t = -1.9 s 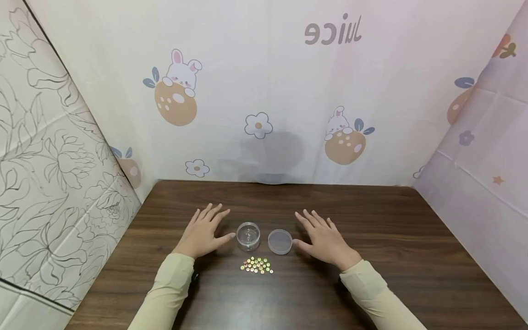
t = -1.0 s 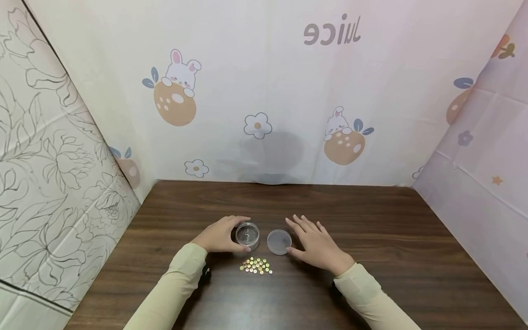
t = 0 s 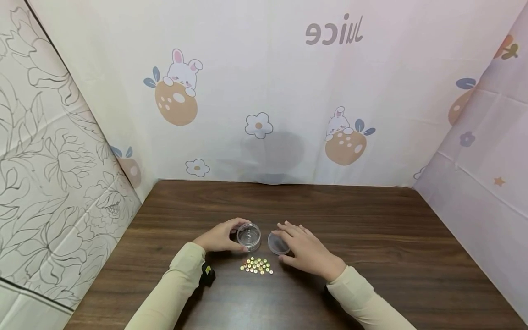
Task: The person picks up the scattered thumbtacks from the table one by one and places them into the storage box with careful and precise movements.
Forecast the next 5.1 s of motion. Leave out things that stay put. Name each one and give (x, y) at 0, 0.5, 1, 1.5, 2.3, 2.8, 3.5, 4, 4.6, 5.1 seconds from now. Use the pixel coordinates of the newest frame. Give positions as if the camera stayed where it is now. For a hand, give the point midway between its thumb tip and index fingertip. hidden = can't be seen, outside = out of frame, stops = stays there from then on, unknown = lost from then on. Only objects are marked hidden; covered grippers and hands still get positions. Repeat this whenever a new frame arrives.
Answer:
gold thumbtack: (265, 260) (265, 260) (265, 260) (265, 260) (261, 242) (256, 236) (256, 235) hidden hidden hidden
right hand: (283, 246) (276, 257) (275, 261) (273, 262) (269, 246) (265, 237) (265, 235) (272, 246) (276, 263) (278, 268)

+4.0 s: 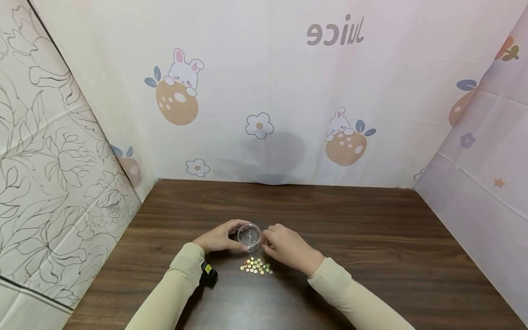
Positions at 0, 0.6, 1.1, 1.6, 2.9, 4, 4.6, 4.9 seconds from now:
gold thumbtack: (268, 266) (268, 266) (267, 265) (267, 264) (259, 238) (255, 234) (255, 237) (255, 239)
right hand: (272, 247) (276, 263) (278, 268) (277, 267) (267, 239) (263, 234) (265, 236) (270, 245)

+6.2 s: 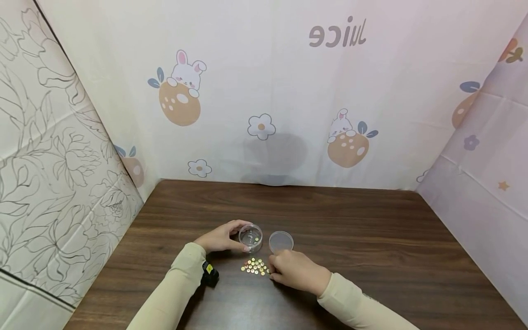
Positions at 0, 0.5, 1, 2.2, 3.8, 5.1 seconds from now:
gold thumbtack: (272, 272) (272, 271) (270, 264) (257, 238) hidden hidden
right hand: (282, 278) (284, 274) (281, 265) (266, 241) unknown

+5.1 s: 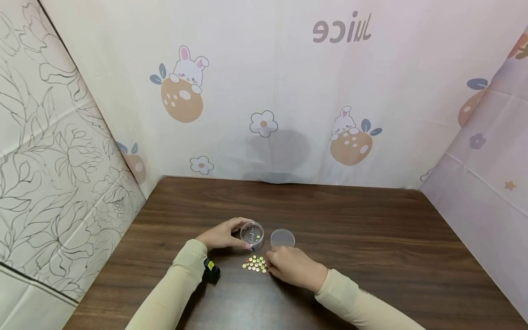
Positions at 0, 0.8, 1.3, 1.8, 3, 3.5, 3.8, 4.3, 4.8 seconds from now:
gold thumbtack: (269, 268) (269, 267) (267, 259) (260, 239) (253, 232) hidden hidden hidden hidden
right hand: (279, 270) (279, 269) (276, 259) (269, 243) (261, 236) (267, 244) (270, 252) (276, 264) (276, 265)

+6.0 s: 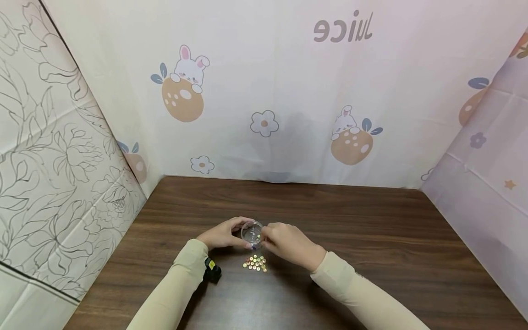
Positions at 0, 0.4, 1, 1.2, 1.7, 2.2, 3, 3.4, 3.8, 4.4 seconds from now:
gold thumbtack: (263, 239) (260, 236) (254, 232) hidden hidden hidden hidden hidden hidden hidden
gold thumbtack: (265, 270) (265, 270) (265, 270) (265, 270) (265, 270) (264, 269) (264, 269) (264, 265) (262, 249) (260, 237)

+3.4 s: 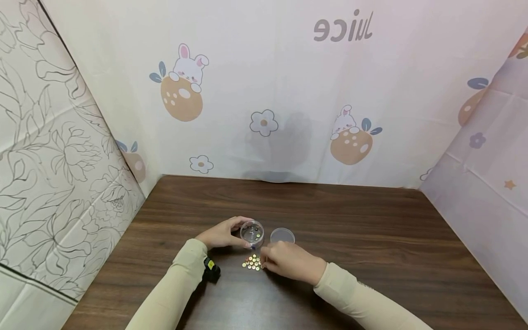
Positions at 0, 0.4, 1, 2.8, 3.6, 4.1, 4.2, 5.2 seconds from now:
gold thumbtack: (263, 265) (261, 248) (260, 236) hidden hidden hidden hidden hidden
gold thumbtack: (261, 257) (261, 257) (261, 257) (261, 257) (263, 258) (264, 255) (263, 250) (257, 234)
right hand: (272, 266) (269, 251) (268, 237) (271, 253) (274, 261) (272, 255) (271, 252) (265, 235)

